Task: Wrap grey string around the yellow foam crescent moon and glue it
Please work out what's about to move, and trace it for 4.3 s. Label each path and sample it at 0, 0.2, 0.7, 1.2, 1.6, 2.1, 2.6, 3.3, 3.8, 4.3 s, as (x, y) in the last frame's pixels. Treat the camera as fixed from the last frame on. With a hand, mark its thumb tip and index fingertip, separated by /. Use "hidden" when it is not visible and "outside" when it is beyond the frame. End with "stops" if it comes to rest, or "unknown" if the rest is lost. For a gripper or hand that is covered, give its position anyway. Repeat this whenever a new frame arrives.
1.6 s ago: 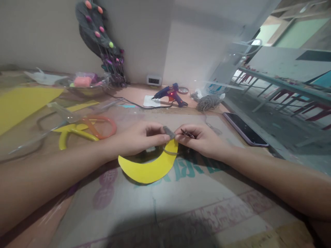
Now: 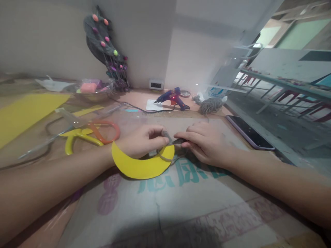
yellow foam crescent moon: (145, 169) (145, 169) (144, 169) (145, 170) (145, 171) (145, 172) (146, 172) (150, 171) (150, 174) (149, 171)

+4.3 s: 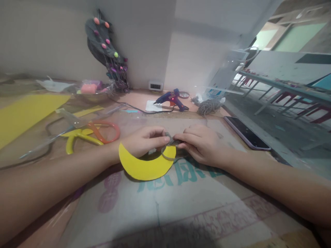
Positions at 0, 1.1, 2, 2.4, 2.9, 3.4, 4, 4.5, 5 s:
yellow foam crescent moon: (149, 170) (155, 173) (159, 169) (171, 131) (178, 134) (182, 145) (184, 155) stops
small dark thread snips: (177, 142) (187, 139) (197, 140) (195, 141) (180, 164) (182, 143) (177, 145) stops
grey string: (166, 156) (169, 156) (174, 141) (181, 132) (174, 144) (171, 141) stops
left hand: (173, 140)/(166, 145) (172, 138)/(168, 148) (168, 135)/(168, 137) (171, 138)/(160, 144) (175, 141)/(171, 150) (170, 136)/(160, 149) stops
right hand: (179, 145)/(174, 140) (175, 142)/(175, 147) (181, 139)/(180, 139) (188, 136)/(190, 138) (184, 148)/(179, 148) (183, 158)/(177, 141) (179, 148)/(176, 142) (178, 148)/(176, 143) (178, 146)/(175, 143)

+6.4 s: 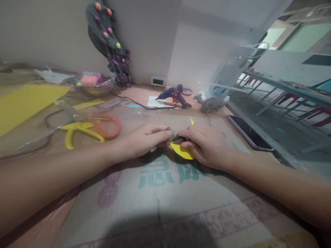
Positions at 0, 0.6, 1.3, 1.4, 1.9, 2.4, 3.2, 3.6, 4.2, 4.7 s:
yellow foam crescent moon: (185, 153) (184, 153) (185, 153) (185, 152) (184, 153) (183, 153) (183, 152) (184, 125) (173, 154) (163, 162)
small dark thread snips: (178, 140) (177, 140) (177, 140) (179, 138) (178, 141) (177, 143) (176, 143) (187, 140) (194, 130) (190, 138)
grey string: (172, 136) (172, 137) (172, 137) (172, 136) (173, 136) (172, 140) (172, 139) (169, 128) (176, 143) (172, 150)
left hand: (173, 133)/(163, 145) (173, 134)/(164, 146) (173, 135)/(164, 146) (173, 134)/(164, 146) (174, 134)/(163, 146) (171, 135)/(161, 150) (171, 135)/(161, 149) (169, 122)/(162, 138) (173, 125)/(167, 130) (174, 130)/(171, 132)
right hand: (181, 143)/(177, 137) (179, 143)/(176, 138) (179, 143)/(177, 139) (180, 142)/(178, 137) (180, 144)/(177, 138) (178, 146)/(176, 139) (179, 145)/(178, 140) (184, 140)/(181, 136) (182, 131)/(186, 138) (178, 140)/(180, 145)

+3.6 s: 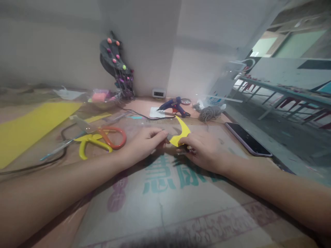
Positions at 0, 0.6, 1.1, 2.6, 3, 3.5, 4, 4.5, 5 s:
yellow foam crescent moon: (183, 134) (173, 161) (165, 169) (165, 178) (165, 179) (164, 174) (163, 178) (159, 183) (156, 182)
small dark thread snips: (186, 148) (192, 139) (188, 146) (188, 147) (187, 148) (189, 147) stops
grey string: (169, 138) (176, 151) (173, 158) (175, 162) (175, 163) (176, 161) (175, 163) (174, 167) (174, 167)
left hand: (169, 132)/(164, 147) (172, 135)/(168, 140) (174, 140)/(172, 140) (176, 147)/(173, 149) (175, 145)/(173, 151) (173, 142)/(171, 148) (176, 144)/(168, 153) (177, 147)/(171, 153) (178, 148)/(170, 157)
right hand: (183, 148)/(180, 145) (181, 140)/(185, 146) (177, 148)/(180, 153) (178, 150)/(178, 153) (178, 151)/(177, 154) (178, 148)/(178, 152) (178, 149)/(178, 152) (176, 153)/(177, 154) (177, 152)/(179, 153)

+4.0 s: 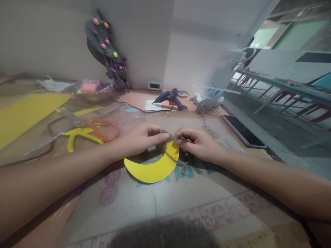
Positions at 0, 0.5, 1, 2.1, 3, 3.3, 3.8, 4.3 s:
yellow foam crescent moon: (157, 171) (153, 176) (149, 176) (142, 174) (143, 173) (142, 175) (141, 175) (143, 173)
small dark thread snips: (185, 138) (183, 139) (184, 138) (176, 139) stops
grey string: (170, 156) (169, 160) (169, 160) (165, 161) stops
right hand: (173, 141)/(174, 145) (171, 145)/(172, 147) (172, 145)/(174, 145) (179, 141)/(171, 135) stops

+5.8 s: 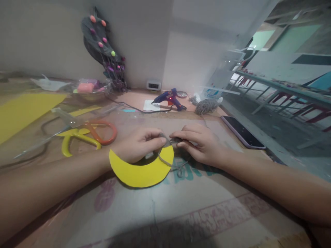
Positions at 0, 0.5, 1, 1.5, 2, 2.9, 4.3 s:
yellow foam crescent moon: (142, 176) (142, 175) (141, 177) (143, 175) (141, 177) (155, 174) (175, 143)
small dark thread snips: (175, 141) (175, 141) (175, 142) (176, 141) (174, 143) (187, 143) (200, 135)
grey string: (164, 162) (164, 162) (164, 163) (165, 162) (164, 162) (170, 155) (180, 119)
left hand: (168, 141)/(161, 150) (167, 141)/(162, 150) (167, 141)/(162, 150) (168, 141)/(162, 150) (167, 141)/(160, 150) (170, 138)/(165, 148) (157, 116)/(157, 119)
right hand: (178, 143)/(170, 138) (177, 144)/(170, 139) (177, 144)/(170, 139) (177, 145)/(170, 138) (176, 145)/(170, 139) (174, 146)/(174, 149) (184, 133)/(189, 135)

